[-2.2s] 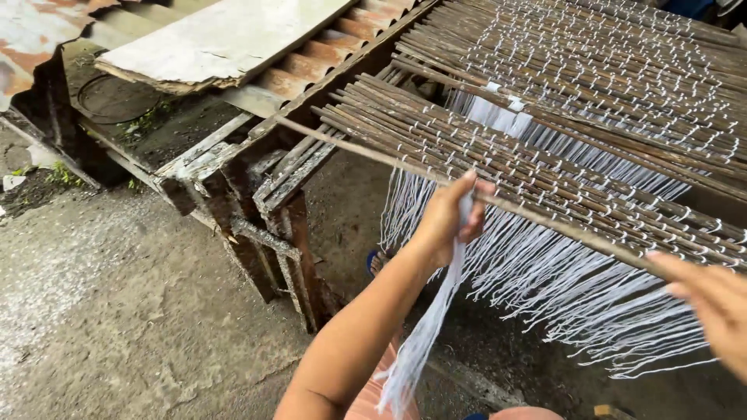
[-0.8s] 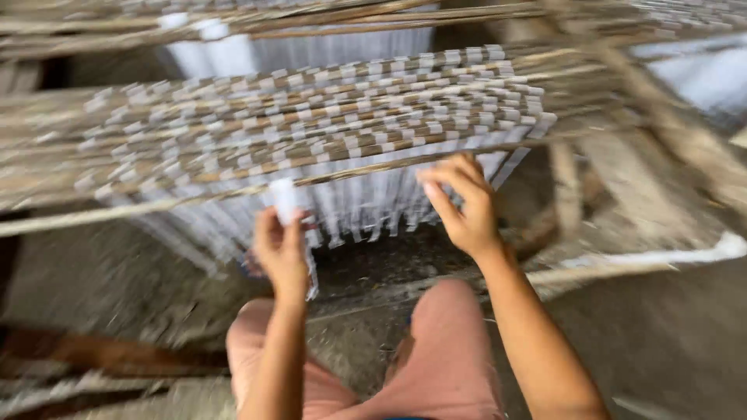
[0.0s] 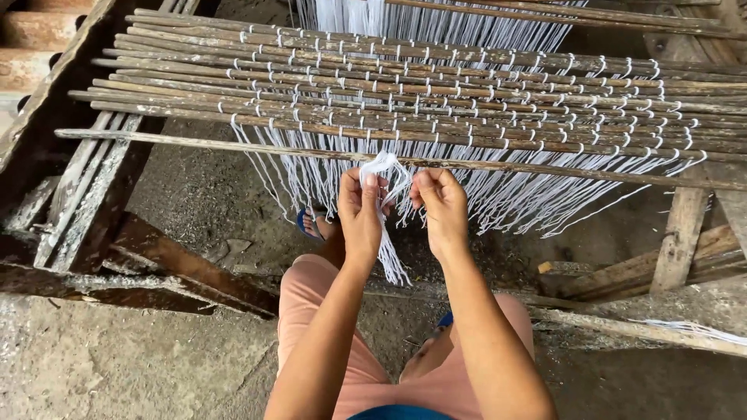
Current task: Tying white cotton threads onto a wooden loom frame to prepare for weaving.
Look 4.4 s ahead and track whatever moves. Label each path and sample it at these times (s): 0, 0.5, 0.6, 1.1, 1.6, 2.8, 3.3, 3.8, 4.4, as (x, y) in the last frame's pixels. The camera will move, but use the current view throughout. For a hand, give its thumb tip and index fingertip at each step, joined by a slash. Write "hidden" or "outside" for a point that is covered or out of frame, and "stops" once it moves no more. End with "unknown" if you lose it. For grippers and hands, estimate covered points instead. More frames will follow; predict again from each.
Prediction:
bundle of white cotton threads: (383, 198) (377, 188) (376, 191) (372, 190) (358, 180) (324, 186) (322, 179) (327, 179) (353, 181)
left hand: (369, 177)/(374, 179) (385, 195)/(383, 195) (385, 194)/(384, 196) (393, 195)/(384, 192) (365, 175)/(365, 178) (333, 185)/(336, 202) (336, 178)/(343, 184) (338, 182)/(346, 188) (360, 183)/(367, 182)
right hand: (421, 173)/(417, 177) (388, 187)/(388, 186) (383, 188)/(383, 186) (392, 182)/(395, 183) (438, 182)/(435, 179) (587, 192)/(570, 193) (671, 200)/(666, 212) (671, 200)/(667, 208) (494, 251)/(488, 260)

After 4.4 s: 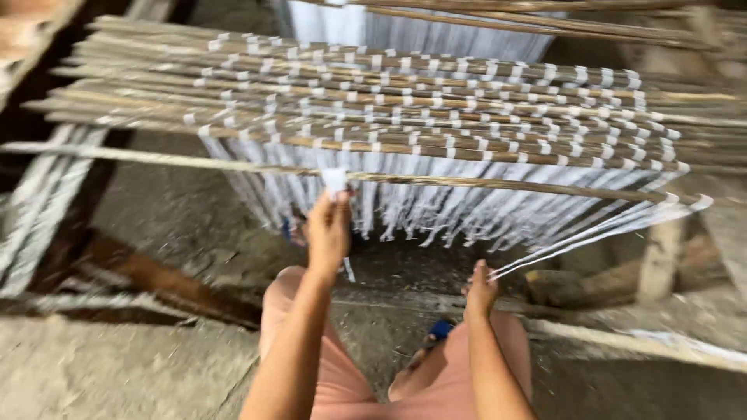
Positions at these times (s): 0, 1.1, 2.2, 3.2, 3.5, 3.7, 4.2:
bundle of white cotton threads: (336, 192) (334, 190) (330, 194) (331, 199) (329, 200) (327, 193) (309, 199)
left hand: (343, 195)/(350, 193) (325, 195)/(336, 195) (324, 198)/(336, 208) (334, 213)/(330, 210) (332, 203)/(335, 205) (332, 187)/(335, 193) (306, 187)/(317, 190)
right hand: (482, 261)/(476, 270) (391, 184)/(386, 190) (365, 258)/(354, 260) (355, 208)/(357, 193) (342, 193)/(345, 186) (352, 191)/(354, 184) (399, 190)/(402, 185)

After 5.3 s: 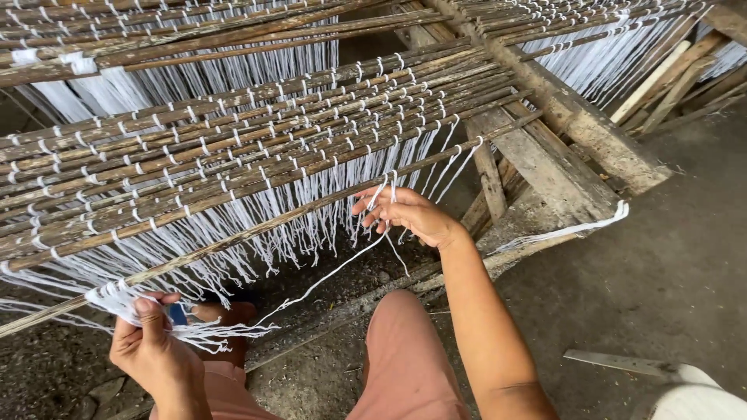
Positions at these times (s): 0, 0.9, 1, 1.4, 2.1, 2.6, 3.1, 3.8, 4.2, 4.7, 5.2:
bundle of white cotton threads: (134, 309) (131, 311) (129, 312) (135, 312) (153, 323) (144, 327) (139, 326) (149, 326) (131, 334) (130, 331) (144, 316)
left hand: (144, 298)/(161, 297) (140, 303)/(157, 303) (138, 301)/(157, 303) (149, 306)/(160, 305) (157, 318)/(166, 322) (144, 324)/(159, 325) (138, 330)/(158, 327) (157, 323)/(159, 320) (142, 324)/(154, 321) (142, 319)/(155, 320) (152, 323)/(170, 326)
right hand: (377, 210)/(357, 200) (420, 174)/(422, 182) (423, 170)/(421, 181) (419, 185)/(395, 195) (218, 290)/(213, 293) (197, 286)/(191, 291) (221, 276)/(223, 282) (214, 283)/(199, 296) (362, 208)/(360, 228) (384, 194)/(361, 221) (330, 344)/(343, 339)

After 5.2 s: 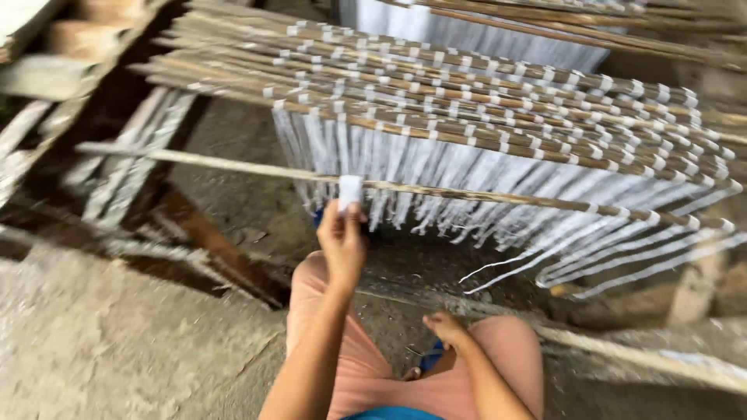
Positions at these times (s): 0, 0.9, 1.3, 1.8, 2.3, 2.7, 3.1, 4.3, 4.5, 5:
bundle of white cotton threads: (349, 196) (348, 199) (348, 201) (355, 203) (330, 195) (322, 197) (320, 200) (342, 200) stops
left hand: (350, 204)/(359, 214) (345, 206)/(355, 206) (346, 210)/(356, 212) (373, 214)/(359, 213) (331, 202)/(342, 203) (329, 199)/(344, 205) (328, 203)/(342, 209) (341, 210)/(348, 209) (344, 210)/(352, 209) (337, 209)/(351, 206)
right hand: (418, 316)/(427, 320) (406, 190)/(402, 189) (355, 204)/(355, 198) (379, 197)/(377, 201) (432, 200)/(426, 199) (529, 214)/(514, 218) (541, 216)/(512, 226) (353, 193)/(352, 191) (348, 194)/(348, 194) (364, 185)/(362, 192)

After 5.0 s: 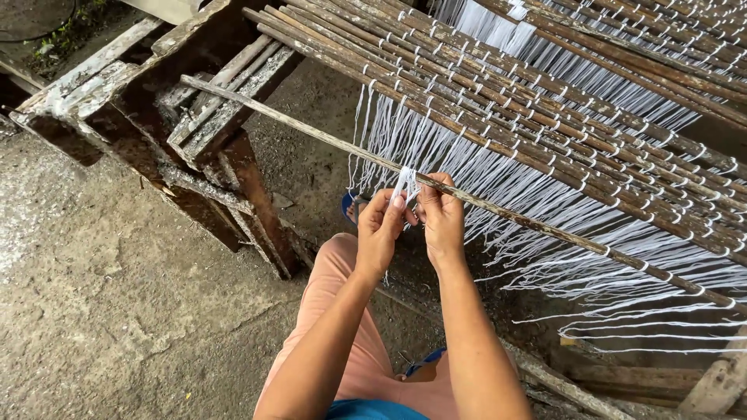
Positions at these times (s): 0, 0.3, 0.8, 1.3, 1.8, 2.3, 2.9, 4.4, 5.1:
left hand: (399, 198)/(412, 198) (410, 201)/(414, 200) (403, 206)/(409, 216) (401, 205)/(410, 210) (399, 205)/(405, 213) (414, 196)/(417, 195) (391, 177)/(398, 182) (394, 195)/(399, 209) (384, 185)/(393, 179)
right hand: (428, 182)/(423, 188) (440, 190)/(434, 189) (420, 193)/(420, 190) (428, 199)/(428, 197) (420, 201)/(420, 201) (418, 197)/(417, 198) (438, 206)/(439, 208) (388, 259)/(381, 270) (440, 197)/(435, 196)

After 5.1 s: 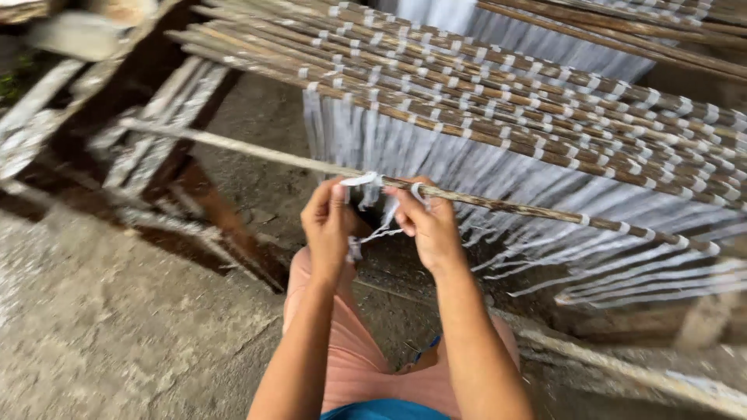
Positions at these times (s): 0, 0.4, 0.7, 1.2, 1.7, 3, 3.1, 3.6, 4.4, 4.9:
bundle of white cotton threads: (357, 184) (354, 185) (353, 186) (351, 186) (359, 187) (355, 186) (356, 187) (327, 173) stops
left hand: (340, 186)/(348, 179) (352, 189)/(365, 194) (351, 193)/(364, 201) (350, 197)/(361, 203) (358, 198)/(367, 202) (348, 197)/(354, 196) (348, 201)/(354, 199) (309, 174)/(317, 171) (323, 187)/(329, 187) (323, 187)/(329, 190)
right hand: (398, 188)/(394, 187) (457, 209)/(444, 209) (497, 215)/(482, 217) (511, 213)/(475, 227) (440, 270)/(434, 286) (364, 197)/(361, 184) (356, 195)/(356, 185) (391, 181)/(394, 182) (457, 199)/(435, 212) (472, 182)/(440, 200)

